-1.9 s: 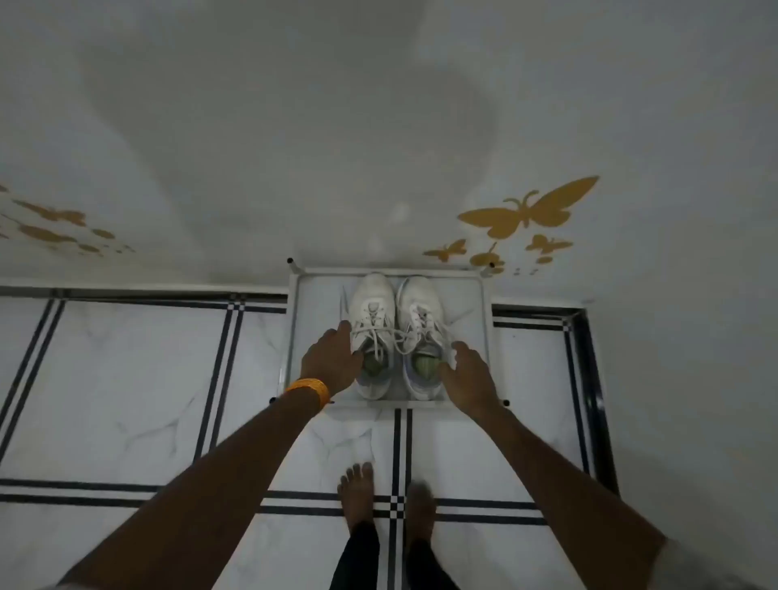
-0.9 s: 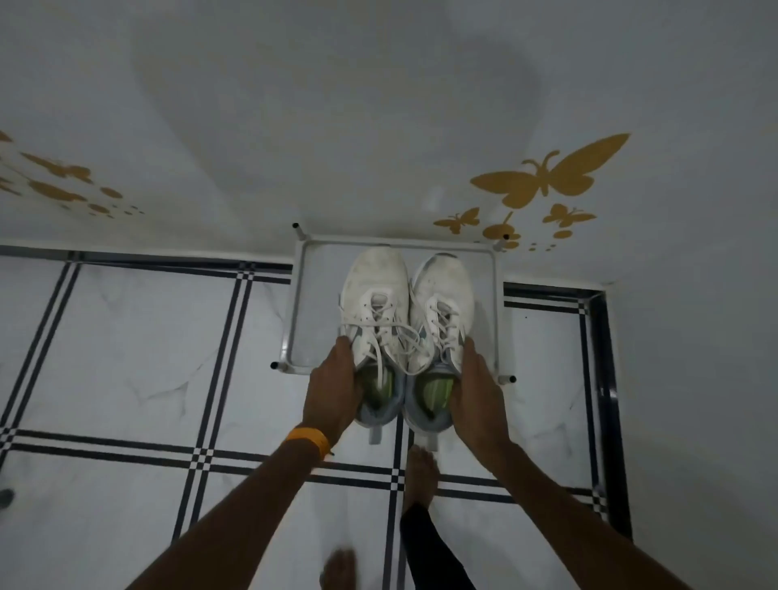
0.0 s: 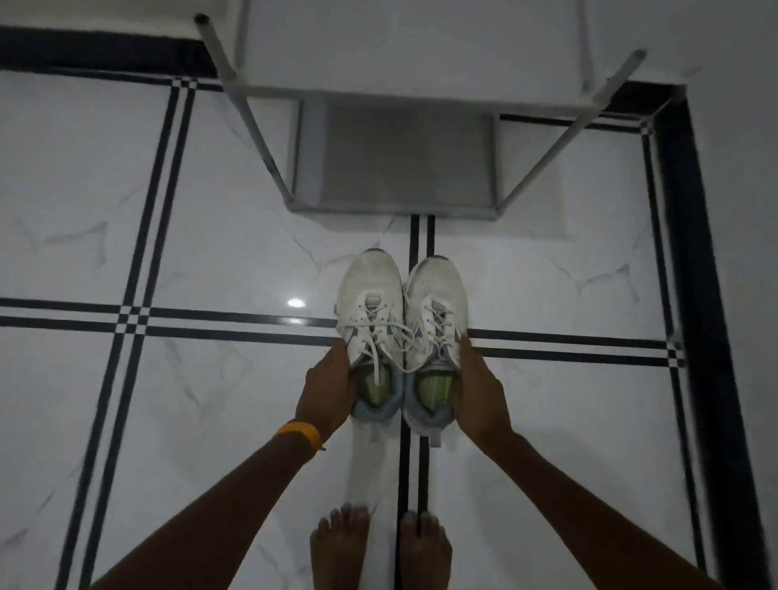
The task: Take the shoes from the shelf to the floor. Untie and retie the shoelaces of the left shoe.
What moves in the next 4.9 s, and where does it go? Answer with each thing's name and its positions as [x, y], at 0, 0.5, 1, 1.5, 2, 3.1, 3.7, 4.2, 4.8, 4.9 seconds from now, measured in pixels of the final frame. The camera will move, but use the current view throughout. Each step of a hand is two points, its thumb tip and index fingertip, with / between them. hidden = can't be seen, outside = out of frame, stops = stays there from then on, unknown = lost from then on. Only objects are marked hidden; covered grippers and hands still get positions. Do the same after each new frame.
white sneaker with green insole: [372, 335] [382, 348] [381, 359] [381, 367] [381, 360] [382, 357] [379, 399] stops
white sneaker with green insole: [434, 343] [430, 352] [428, 382] stops
left hand: [359, 366]/[356, 352] [375, 359]/[368, 340] [383, 350]/[384, 346] [340, 295]/[336, 327] [356, 337]/[361, 317] [382, 358]/[370, 342] [404, 354]/[387, 351] [426, 314]/[395, 325] [417, 304]/[400, 316] [412, 323]/[397, 300]
right hand: [451, 377]/[465, 337] [443, 370]/[453, 341] [393, 354]/[392, 347] [395, 358]/[401, 355] [415, 346]/[408, 347] [390, 353]/[403, 349] [415, 324]/[434, 330] [432, 287]/[418, 256] [409, 307]/[408, 310] [428, 290]/[423, 301]

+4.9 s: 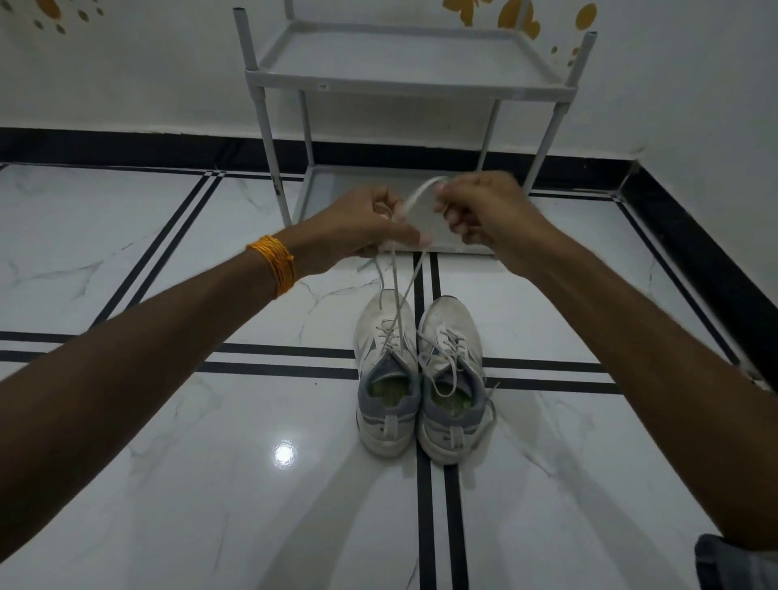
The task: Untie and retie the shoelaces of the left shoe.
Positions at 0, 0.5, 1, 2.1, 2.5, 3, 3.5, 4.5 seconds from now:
left hand: [423, 241]/[404, 221] [420, 234]/[406, 219] [408, 214]/[405, 232] [258, 323]/[258, 323] [376, 343]/[379, 336] [368, 358]/[369, 342] [376, 361]/[369, 354] [366, 316]/[364, 342]
right hand: [439, 194]/[434, 213] [444, 188]/[438, 185] [407, 199]/[412, 229] [537, 321]/[550, 335] [447, 327]/[445, 321] [425, 352]/[428, 358] [402, 350]/[403, 353] [384, 330]/[383, 322]

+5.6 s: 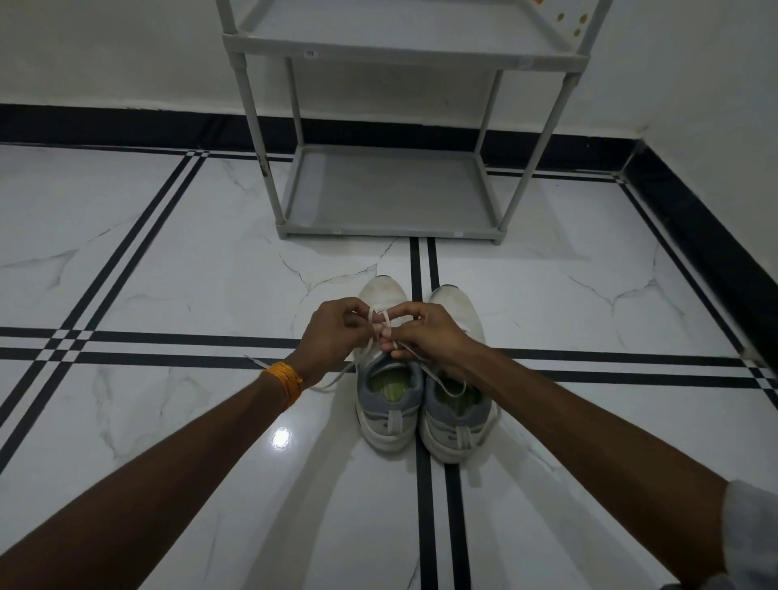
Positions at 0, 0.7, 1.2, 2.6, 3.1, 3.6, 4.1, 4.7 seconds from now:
left hand: [381, 330]/[375, 325] [383, 320]/[388, 317] [388, 328]/[371, 307] [385, 332]/[389, 327] [380, 336]/[381, 343] [358, 331]/[351, 347] [358, 329]/[359, 343] [328, 334]/[329, 340]
right hand: [381, 329]/[380, 322] [385, 334]/[383, 325] [387, 337]/[383, 326] [396, 344]/[398, 336] [382, 338]/[389, 335] [426, 346]/[432, 349] [432, 346]/[438, 356] [431, 354]/[437, 338]

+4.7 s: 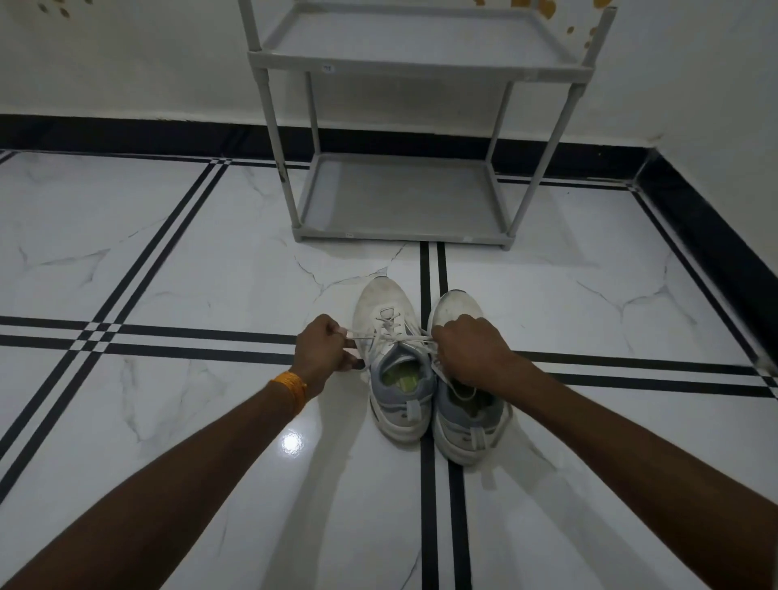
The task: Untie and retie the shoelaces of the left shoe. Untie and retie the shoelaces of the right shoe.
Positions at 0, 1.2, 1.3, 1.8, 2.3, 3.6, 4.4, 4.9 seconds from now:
white sneaker with green insole: [394, 359] [387, 355] [386, 355] [381, 355] [335, 353] [354, 357] stops
left hand: [338, 331]/[339, 336] [369, 357]/[379, 337] [359, 358]/[367, 343] [343, 356]/[352, 348] [310, 353]/[307, 347] [355, 273]/[349, 278] [449, 356]/[453, 351] [455, 359]/[458, 352]
right hand: [436, 353]/[444, 338] [421, 346]/[416, 338] [422, 345]/[417, 336] [420, 347]/[417, 342] [360, 346]/[361, 351] [492, 359]/[489, 362] [476, 369]/[506, 375] [476, 370]/[503, 378]

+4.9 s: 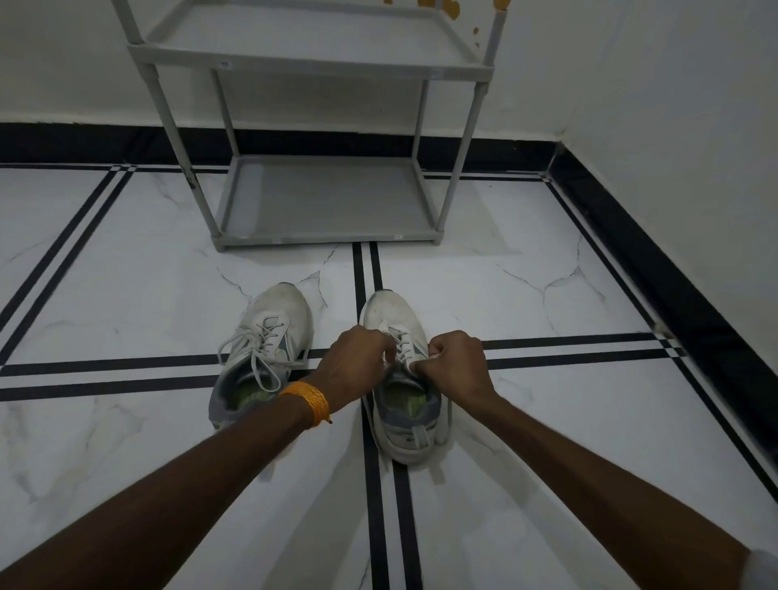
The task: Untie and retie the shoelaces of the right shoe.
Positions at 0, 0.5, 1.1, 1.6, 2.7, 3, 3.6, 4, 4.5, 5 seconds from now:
white sneaker with green insole: [402, 376] [400, 377] [403, 381] [400, 378] [403, 374] [406, 377] [392, 364] [393, 360] [391, 365] [384, 369]
left hand: [390, 359]/[394, 351] [380, 341]/[362, 349] [433, 251]/[414, 260] [402, 228]/[413, 245] [414, 261]/[411, 273] [401, 245]/[394, 248] [257, 307]/[254, 301] [355, 325]/[360, 310] [377, 347]/[374, 340] [348, 361]/[350, 361]
right hand: [412, 367]/[437, 372] [418, 336]/[446, 344] [407, 185]/[395, 185] [412, 260]/[415, 263] [427, 268]/[429, 269] [394, 256]/[413, 253] [512, 347]/[525, 357] [450, 348]/[462, 352] [413, 343]/[414, 350] [411, 362]/[419, 369]

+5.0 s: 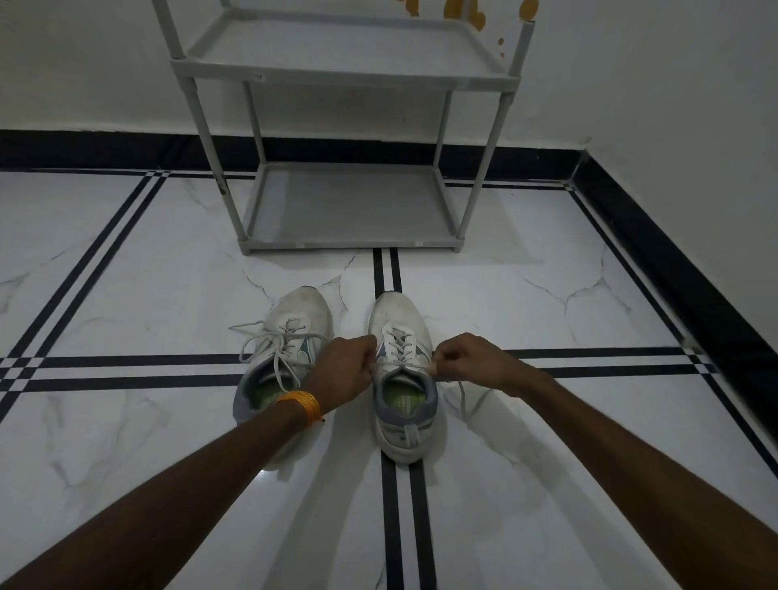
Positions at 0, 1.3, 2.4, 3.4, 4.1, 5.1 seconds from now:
left hand: [367, 365]/[369, 365] [395, 335]/[402, 336] [416, 338]/[408, 339] [404, 344]/[404, 335] [399, 350]/[403, 355] [383, 359]/[379, 359]
right hand: [429, 368]/[437, 375] [406, 352]/[402, 330] [411, 359]/[396, 334] [409, 345]/[413, 333] [403, 353]/[407, 344] [436, 344]/[437, 355]

